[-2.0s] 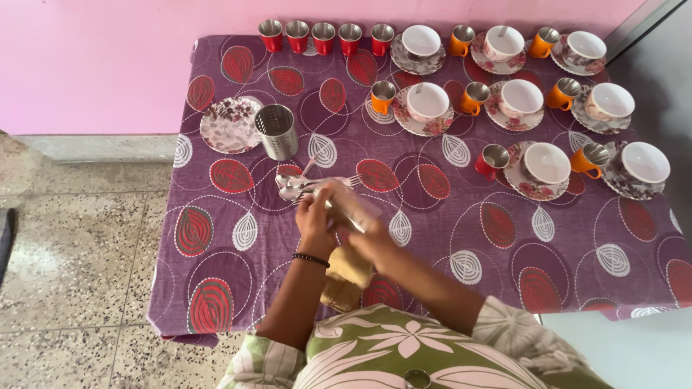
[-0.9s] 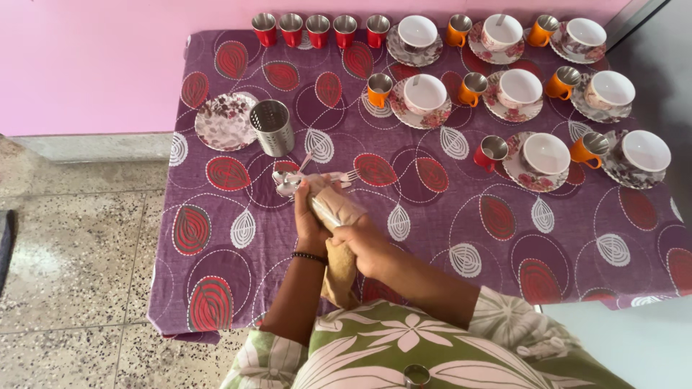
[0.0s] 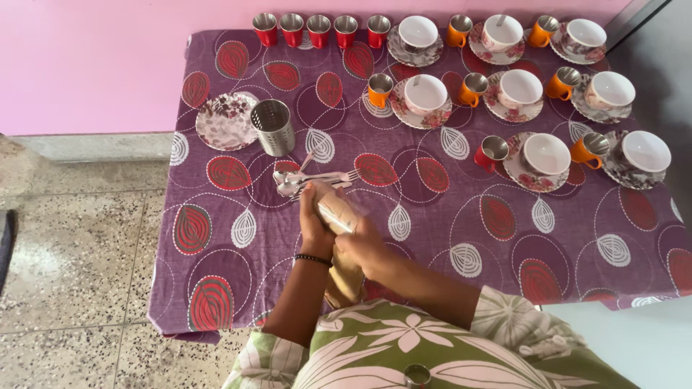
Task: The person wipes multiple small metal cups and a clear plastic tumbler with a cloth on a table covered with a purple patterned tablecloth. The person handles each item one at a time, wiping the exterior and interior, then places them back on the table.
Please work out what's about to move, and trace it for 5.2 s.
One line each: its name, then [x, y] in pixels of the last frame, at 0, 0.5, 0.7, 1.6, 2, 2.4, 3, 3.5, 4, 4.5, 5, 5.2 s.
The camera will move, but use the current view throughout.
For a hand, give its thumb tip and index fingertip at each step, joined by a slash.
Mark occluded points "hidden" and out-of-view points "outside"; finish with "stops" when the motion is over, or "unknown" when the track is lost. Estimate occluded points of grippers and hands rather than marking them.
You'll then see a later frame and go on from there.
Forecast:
clear plastic tumbler: [336, 212] [344, 222] [339, 217] [345, 219] [337, 210] [348, 219] [348, 213] [349, 218] [364, 222] [343, 212] [336, 206] [336, 220]
tan wiping cloth: [345, 268] [344, 275] [344, 273] [342, 272] [345, 267] [346, 270] [347, 271] [357, 255] [382, 234] [400, 214] [416, 190] [419, 192]
left hand: [307, 186]/[324, 183] [326, 188]/[313, 194] [319, 189]/[324, 193] [322, 183]/[321, 194] [301, 185]/[326, 183] [324, 178]/[322, 191] [320, 181]/[330, 184] [327, 196]/[338, 205] [355, 210]/[361, 194] [326, 220]/[338, 158] [297, 180]/[301, 182] [305, 179]/[307, 205]
right hand: [339, 238]/[335, 199] [347, 244]/[329, 221] [341, 243]/[331, 208] [351, 245]/[332, 218] [343, 244]/[330, 206] [356, 242]/[334, 223] [348, 238]/[336, 205] [351, 242]/[364, 228] [404, 179]/[394, 187] [438, 152]/[409, 141] [456, 153]/[423, 135] [456, 158]/[441, 134]

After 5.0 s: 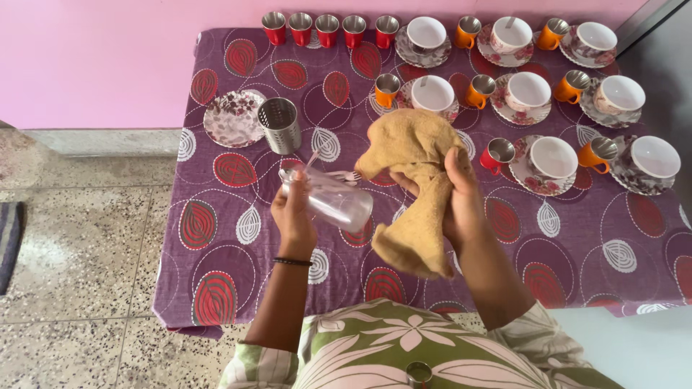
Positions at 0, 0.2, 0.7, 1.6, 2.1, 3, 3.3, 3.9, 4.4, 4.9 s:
clear plastic tumbler: [336, 202] [336, 216] [346, 203] [353, 210] [357, 214] [348, 206] [345, 204] [350, 210] [357, 214] [368, 213]
tan wiping cloth: [416, 186] [419, 188] [350, 164] [352, 179] [376, 244] [345, 209] [362, 213] [366, 230] [371, 214] [375, 222]
left hand: [297, 176]/[301, 177] [305, 175]/[307, 200] [301, 161]/[322, 185] [297, 161]/[315, 194] [302, 167]/[318, 196] [305, 169]/[323, 186] [292, 172]/[317, 199] [313, 179]/[328, 203] [321, 171]/[327, 200] [363, 170]/[340, 198]
right hand: [456, 148]/[423, 130] [457, 154]/[441, 130] [351, 232]/[353, 170] [348, 250]/[336, 194] [361, 235]/[350, 174] [349, 246]/[344, 194] [346, 239]/[346, 179] [350, 239]/[351, 187] [351, 234]/[347, 177] [385, 194]/[361, 194]

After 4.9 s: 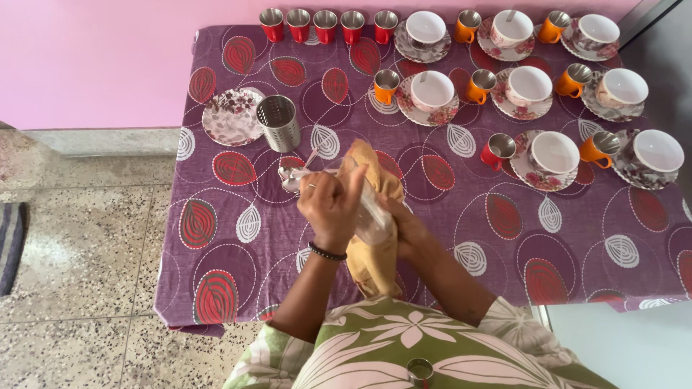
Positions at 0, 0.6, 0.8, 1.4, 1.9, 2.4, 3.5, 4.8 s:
clear plastic tumbler: [367, 213] [372, 195] [381, 190] [320, 175] [352, 197] [366, 224] [346, 206] [343, 213]
tan wiping cloth: [374, 221] [374, 258] [374, 259] [373, 240] [381, 224] [373, 253] [342, 259] [340, 254]
left hand: [361, 169]/[338, 199] [401, 208]/[382, 198] [404, 217]/[354, 165] [344, 185]/[295, 157] [358, 216]/[338, 177] [361, 243]/[366, 197] [315, 164]/[297, 175] [315, 166]/[301, 180]
right hand: [384, 193]/[360, 194] [371, 209]/[361, 189] [385, 192]/[367, 183] [387, 204]/[376, 199] [383, 208]/[386, 188] [375, 253]/[360, 210] [348, 229]/[321, 207] [351, 229]/[320, 218]

